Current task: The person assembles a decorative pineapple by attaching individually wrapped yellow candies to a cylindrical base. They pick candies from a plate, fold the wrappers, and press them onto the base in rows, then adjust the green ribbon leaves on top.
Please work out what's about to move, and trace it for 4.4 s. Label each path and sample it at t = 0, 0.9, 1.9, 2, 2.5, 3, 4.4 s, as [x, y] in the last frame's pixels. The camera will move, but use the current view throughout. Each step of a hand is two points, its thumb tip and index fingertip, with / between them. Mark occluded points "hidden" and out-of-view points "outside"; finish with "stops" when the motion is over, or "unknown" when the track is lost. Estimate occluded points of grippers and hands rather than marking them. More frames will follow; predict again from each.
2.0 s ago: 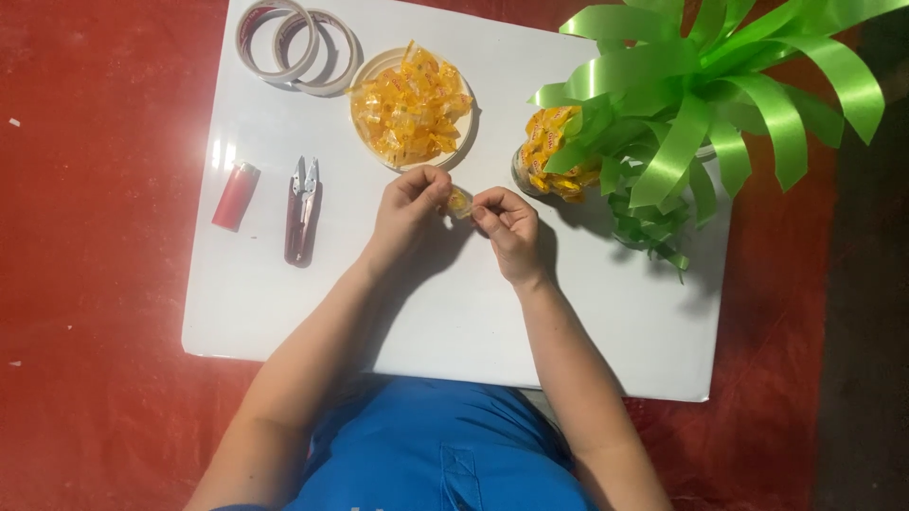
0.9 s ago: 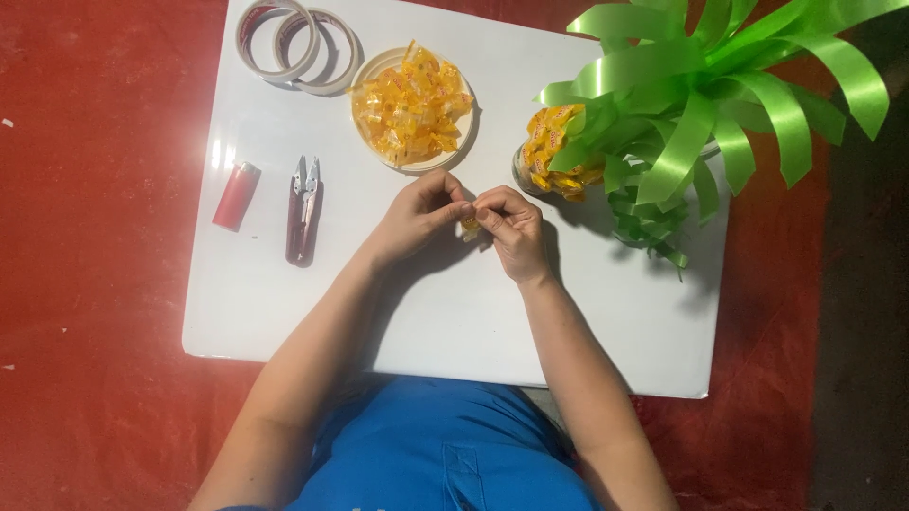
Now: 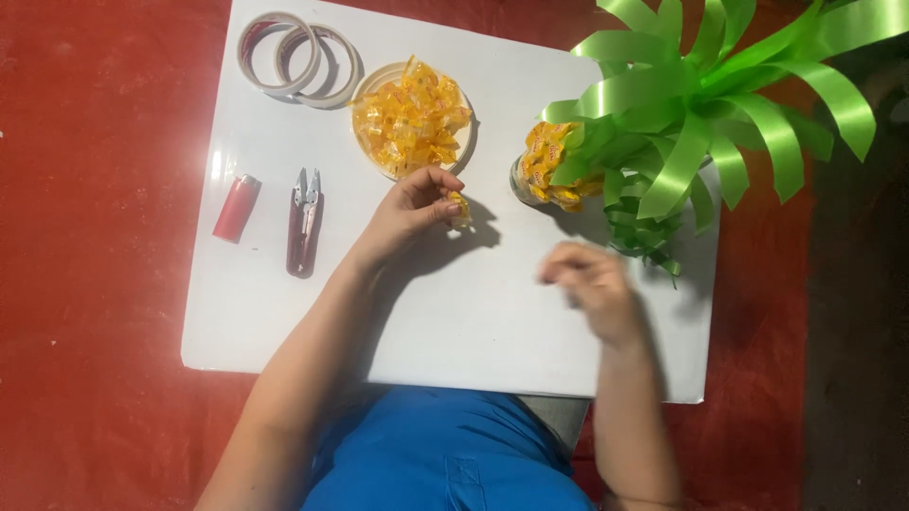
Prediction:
candy pineapple with green ribbon leaves: [579, 152] [568, 157] [566, 134] stops
yellow wrapped candy: [459, 209] [465, 217] [542, 191] [544, 192] [543, 195] [549, 193] hidden
left hand: [463, 212]/[461, 187] [463, 213]/[474, 198] [542, 197]/[545, 180] [543, 198]/[546, 181] [542, 201]/[548, 182] [548, 195]/[551, 185] [548, 191]/[534, 175]
right hand: [556, 262]/[544, 265] [597, 62]/[597, 66] [592, 41]/[604, 78] stops

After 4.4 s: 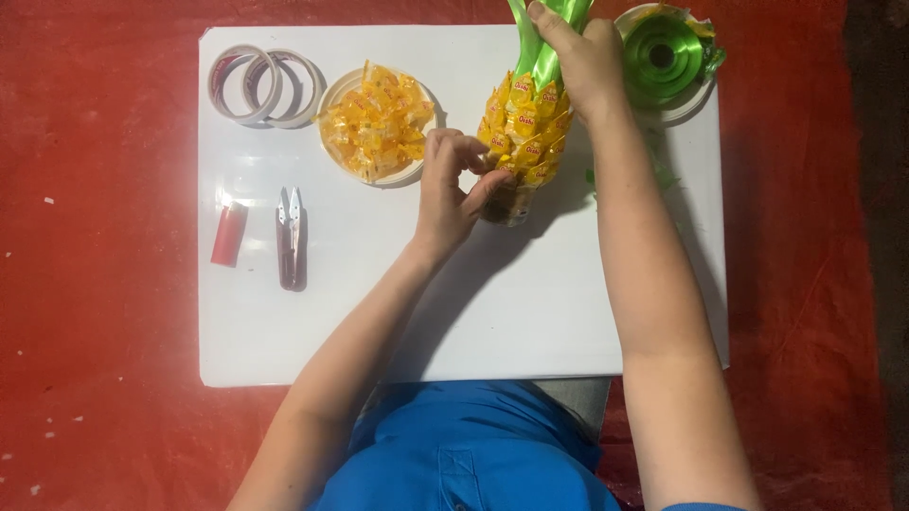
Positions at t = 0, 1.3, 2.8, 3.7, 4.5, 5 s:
left hand: [508, 170]/[491, 156] [503, 169]/[500, 174] [499, 166]/[503, 161] [483, 176]/[468, 127] [502, 189]/[467, 137] [503, 194]/[465, 140]
right hand: [532, 9]/[553, 48] [525, 16]/[564, 58] [541, 15]/[550, 48] [530, 16]/[553, 58] stops

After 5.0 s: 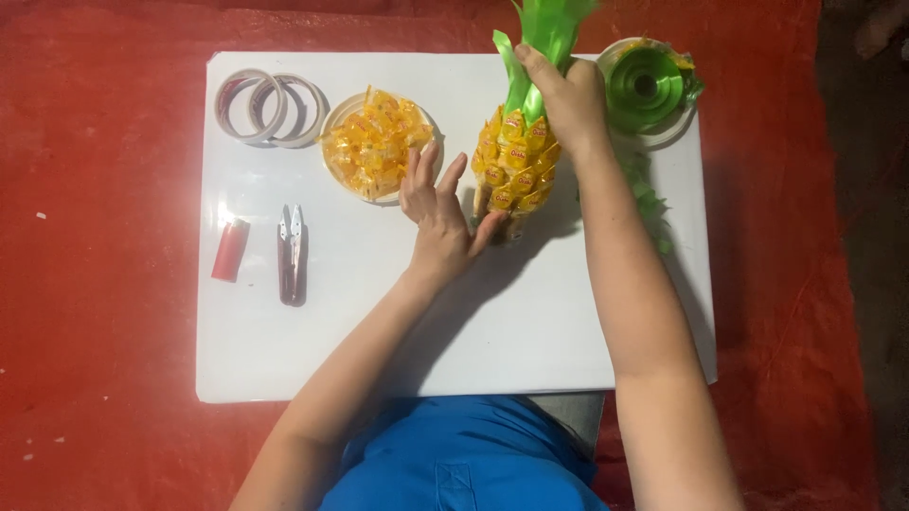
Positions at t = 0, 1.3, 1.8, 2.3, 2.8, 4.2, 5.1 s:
candy pineapple with green ribbon leaves: [521, 139] [522, 179] [500, 170] [502, 176] [500, 171] [512, 175] [515, 184]
left hand: [498, 212]/[461, 161] [434, 177]/[469, 145] [443, 144]/[479, 115] [452, 158]/[470, 120] [454, 147]/[484, 109] [483, 171]/[463, 114] [479, 177]/[495, 133]
right hand: [521, 50]/[538, 88] [513, 123]/[507, 110] [578, 112]/[547, 83] [564, 157]/[527, 123] [603, 147]/[546, 113] [552, 121]/[556, 92] [551, 177]/[525, 150]

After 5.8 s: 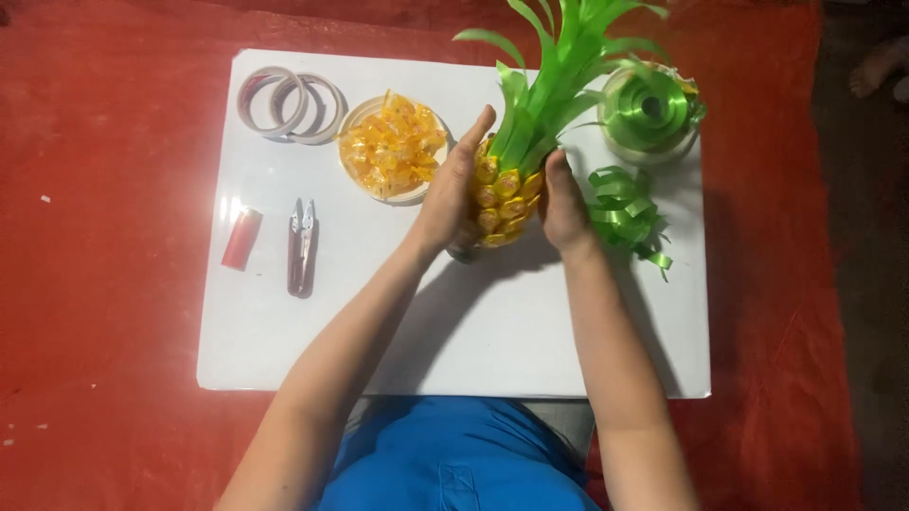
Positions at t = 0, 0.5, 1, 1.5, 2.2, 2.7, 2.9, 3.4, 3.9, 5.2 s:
candy pineapple with green ribbon leaves: [510, 176] [514, 170] [504, 169] [503, 170] [500, 162] [500, 165] [501, 178] [518, 160] [520, 163] [515, 151]
left hand: [463, 151]/[481, 105] [446, 162]/[469, 117] [463, 164]/[461, 103] [441, 145]/[468, 105] [396, 134]/[442, 99] [462, 145]/[483, 120] [464, 126]/[496, 119] [477, 118]/[508, 124] [473, 123]/[495, 105] [466, 195]/[471, 181]
right hand: [540, 156]/[503, 115] [560, 161]/[500, 125] [564, 136]/[534, 118] [542, 167]/[496, 128] [536, 134]/[527, 109] [532, 127]/[528, 97] [521, 113]/[531, 97] [563, 118]/[536, 107] [575, 125]/[566, 108] [582, 100]/[536, 97]

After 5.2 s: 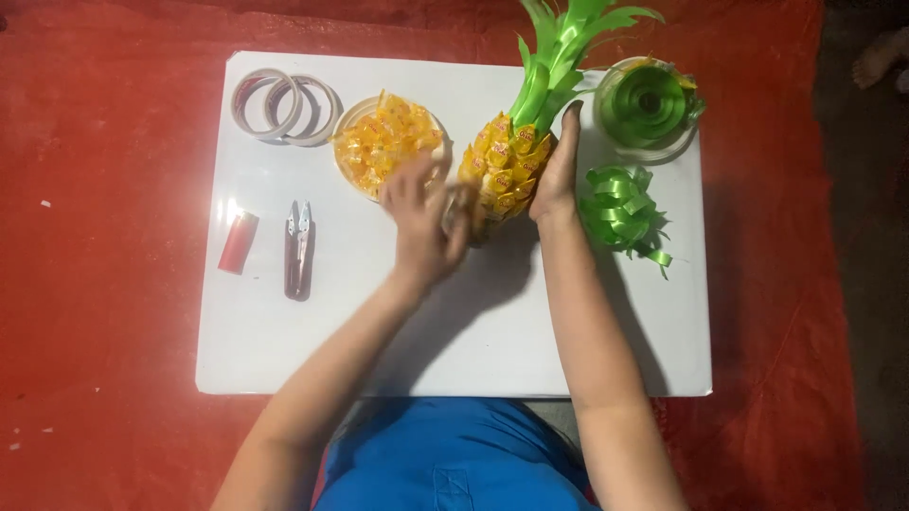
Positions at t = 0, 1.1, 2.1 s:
left hand: [463, 196]/[468, 181] [478, 249]/[486, 222] [482, 230]/[438, 155]
right hand: [579, 99]/[533, 95] [578, 111]/[551, 105] [564, 99]/[548, 106]

